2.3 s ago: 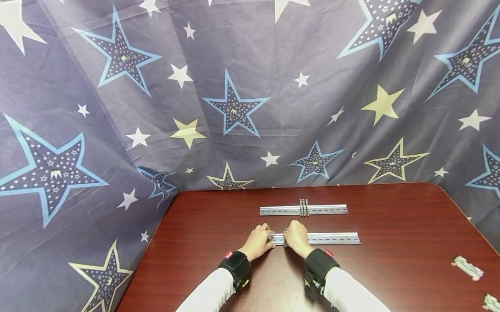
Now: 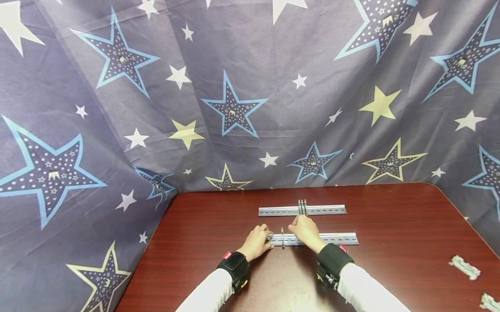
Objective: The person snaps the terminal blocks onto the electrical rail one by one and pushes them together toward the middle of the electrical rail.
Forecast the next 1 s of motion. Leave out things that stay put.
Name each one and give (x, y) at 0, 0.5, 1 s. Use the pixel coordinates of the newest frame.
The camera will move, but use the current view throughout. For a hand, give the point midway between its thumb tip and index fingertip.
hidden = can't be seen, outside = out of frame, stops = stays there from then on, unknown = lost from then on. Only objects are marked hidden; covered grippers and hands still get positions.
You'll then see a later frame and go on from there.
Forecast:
right hand: (282, 227) (299, 224) (323, 223)

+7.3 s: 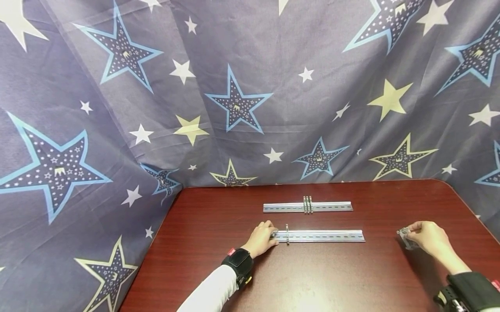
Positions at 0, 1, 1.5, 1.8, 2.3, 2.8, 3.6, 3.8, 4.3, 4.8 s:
gray terminal block: (406, 237) (360, 228) (341, 227) (334, 229) (322, 230) (311, 232) (302, 236) stops
right hand: (396, 232) (352, 222) (334, 223) (327, 223) (316, 225) (306, 227) (296, 231) stops

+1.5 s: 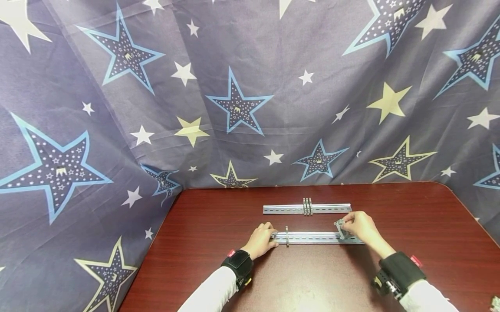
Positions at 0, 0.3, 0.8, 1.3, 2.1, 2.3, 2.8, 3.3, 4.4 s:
gray terminal block: (341, 229) (334, 230) (322, 231) (311, 234) (302, 238) (301, 238) stops
right hand: (334, 224) (326, 225) (315, 227) (306, 229) (295, 233) (293, 233) (292, 233) (292, 233) (290, 225)

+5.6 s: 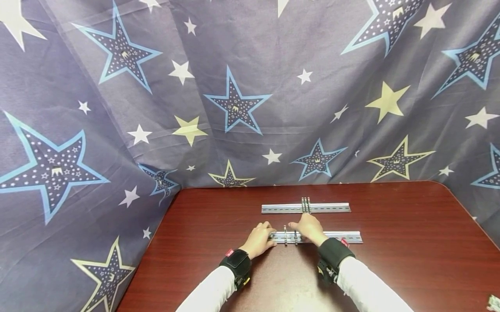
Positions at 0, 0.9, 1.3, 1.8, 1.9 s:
right hand: (284, 226) (315, 224) (341, 225) (381, 231) (390, 234)

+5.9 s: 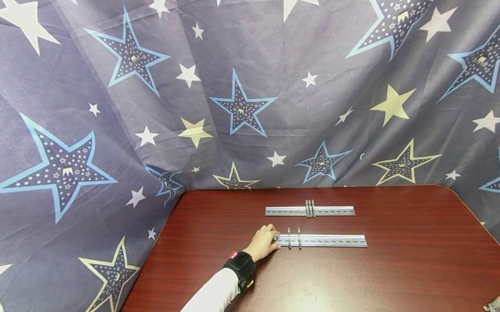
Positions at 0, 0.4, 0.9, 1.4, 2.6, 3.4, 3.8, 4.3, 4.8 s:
gray terminal block: hidden hidden hidden hidden (342, 233) (320, 236) (316, 238) stops

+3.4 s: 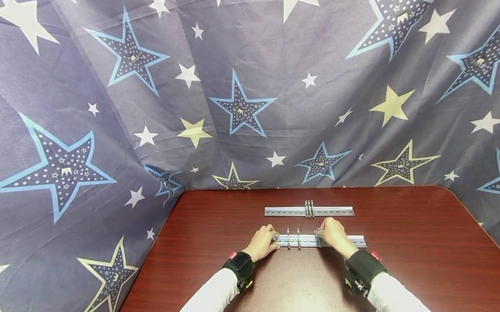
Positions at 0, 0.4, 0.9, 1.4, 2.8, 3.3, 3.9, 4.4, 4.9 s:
right hand: (312, 231) (307, 235) (306, 234) (304, 232) (303, 227) (300, 229) (303, 227) (307, 228) (323, 230)

